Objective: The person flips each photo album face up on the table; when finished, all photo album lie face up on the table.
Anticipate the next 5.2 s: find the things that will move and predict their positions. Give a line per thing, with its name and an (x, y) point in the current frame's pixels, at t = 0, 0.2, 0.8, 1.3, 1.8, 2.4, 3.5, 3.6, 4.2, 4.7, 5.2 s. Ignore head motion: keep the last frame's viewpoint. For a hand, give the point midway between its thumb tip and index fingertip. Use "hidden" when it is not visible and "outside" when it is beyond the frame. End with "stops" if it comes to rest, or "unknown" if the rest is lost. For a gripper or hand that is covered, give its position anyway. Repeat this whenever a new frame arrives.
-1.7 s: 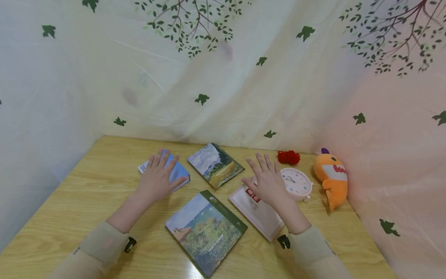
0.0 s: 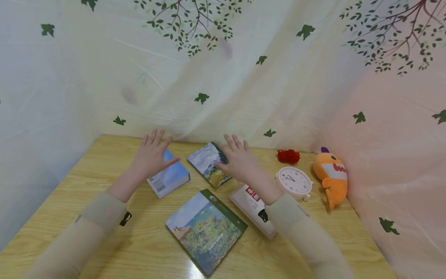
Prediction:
blue Polaroid photo album: (166, 174) (166, 174) (166, 174) (166, 174) (166, 173) (167, 172) (169, 167) (170, 166) (176, 159) (174, 158) (169, 161)
left hand: (176, 148) (174, 146) (168, 149) (171, 152) (173, 154) (174, 152) (173, 142) (172, 142) (171, 138) (166, 144) (160, 150)
right hand: (217, 152) (206, 153) (189, 164) (186, 171) (185, 172) (186, 169) (185, 161) (185, 160) (187, 158) (182, 165) (177, 165)

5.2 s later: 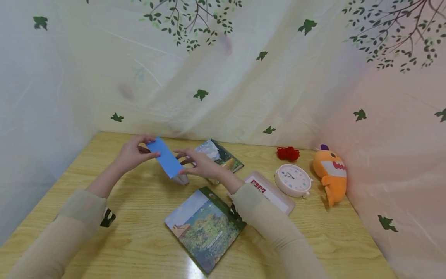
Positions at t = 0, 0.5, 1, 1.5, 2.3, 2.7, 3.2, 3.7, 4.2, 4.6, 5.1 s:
blue Polaroid photo album: (167, 160) (168, 170) (167, 176) (167, 178) (173, 180) stops
left hand: (158, 148) (155, 158) (153, 165) (152, 172) (177, 153) (197, 149) (206, 148) (205, 155) stops
right hand: (176, 163) (176, 176) (178, 182) (180, 185) (210, 165) (227, 159) (237, 158) (236, 161) stops

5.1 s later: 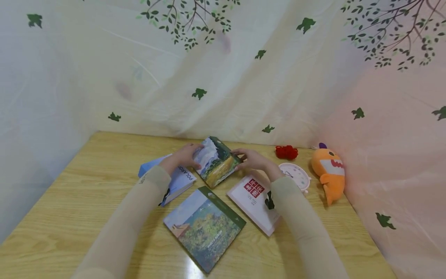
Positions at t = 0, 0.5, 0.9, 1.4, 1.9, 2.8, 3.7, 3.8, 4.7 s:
small wheat-field painting album: (216, 162) (217, 162) (219, 161) (218, 160) (220, 157) (220, 152) (216, 155) (215, 155) (210, 158)
left hand: (204, 156) (207, 156) (210, 151) (209, 145) (208, 137) (209, 133) (203, 138) (202, 138) (197, 142)
right hand: (233, 160) (234, 159) (234, 156) (232, 154) (230, 154) (231, 154) (224, 160) (223, 159) (218, 165)

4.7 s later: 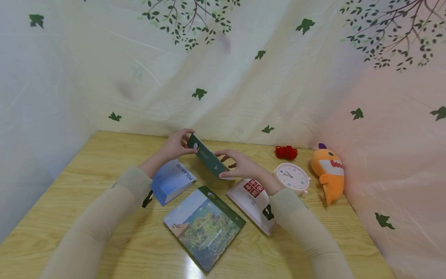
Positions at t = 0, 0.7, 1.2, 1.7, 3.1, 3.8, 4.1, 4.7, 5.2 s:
left hand: (197, 142) (197, 144) (196, 149) (196, 155) (195, 161) (203, 184) (203, 193) (203, 201) (204, 200)
right hand: (218, 165) (219, 167) (218, 171) (221, 172) (226, 177) (225, 207) (228, 219) (228, 222) (228, 223)

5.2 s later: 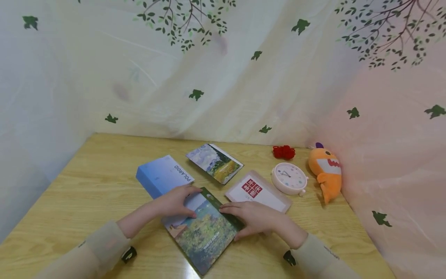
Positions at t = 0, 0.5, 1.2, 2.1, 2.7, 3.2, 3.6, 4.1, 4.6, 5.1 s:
large green garden painting album: (202, 230) (203, 228) (205, 219) (214, 207) (210, 205) (201, 210) (197, 217) (201, 222) (206, 223) (206, 226)
left hand: (202, 201) (201, 195) (200, 186) (198, 178) (192, 180) (186, 184) (182, 189) (181, 198) (184, 203) (186, 212)
right hand: (227, 224) (227, 223) (227, 219) (231, 219) (223, 223) (214, 221) (211, 229) (215, 233) (221, 233) (223, 235)

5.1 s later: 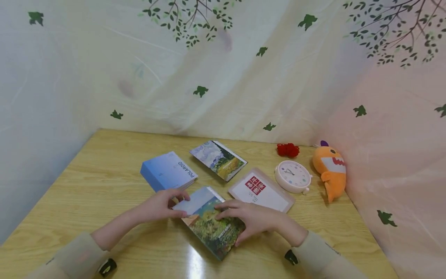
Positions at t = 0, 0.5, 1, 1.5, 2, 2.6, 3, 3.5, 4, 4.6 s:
left hand: (190, 208) (189, 212) (189, 216) (193, 211) (222, 190) (251, 175) (253, 171) (251, 174) stops
right hand: (226, 231) (223, 234) (221, 240) (228, 232) (254, 205) (282, 192) (287, 195) (283, 200) stops

